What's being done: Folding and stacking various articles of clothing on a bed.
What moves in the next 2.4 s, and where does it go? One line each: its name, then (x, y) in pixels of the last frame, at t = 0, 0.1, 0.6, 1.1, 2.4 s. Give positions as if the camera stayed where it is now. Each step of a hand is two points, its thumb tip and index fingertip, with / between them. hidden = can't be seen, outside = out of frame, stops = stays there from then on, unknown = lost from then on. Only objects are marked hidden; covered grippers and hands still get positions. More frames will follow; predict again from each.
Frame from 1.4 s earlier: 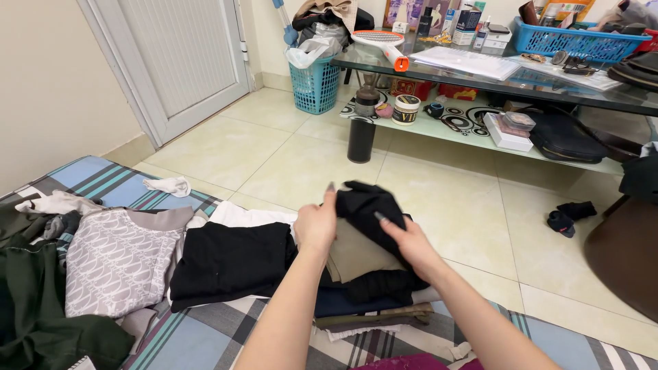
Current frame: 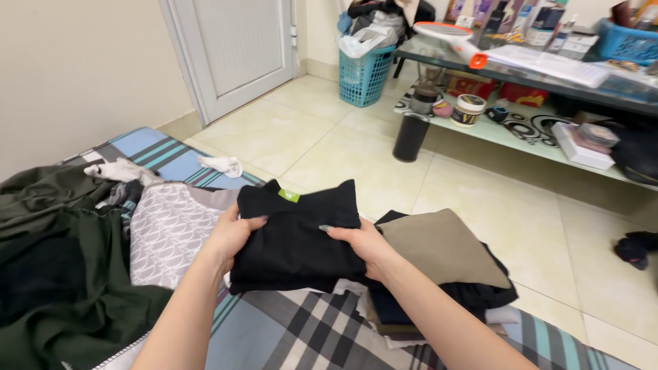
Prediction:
black folded garment with green tag: (296, 234) (287, 238) (281, 241) (277, 244) (277, 244)
khaki folded garment: (444, 247) (444, 247) (444, 247) (438, 245) (452, 225)
left hand: (264, 219)/(262, 202) (255, 221)/(248, 203) (258, 244)/(239, 215) (400, 246)/(390, 282) (429, 211)/(432, 206)
right hand: (329, 230)/(326, 220) (318, 230)/(320, 217) (315, 243)/(338, 211) (435, 286)/(417, 243) (495, 211)/(461, 219)

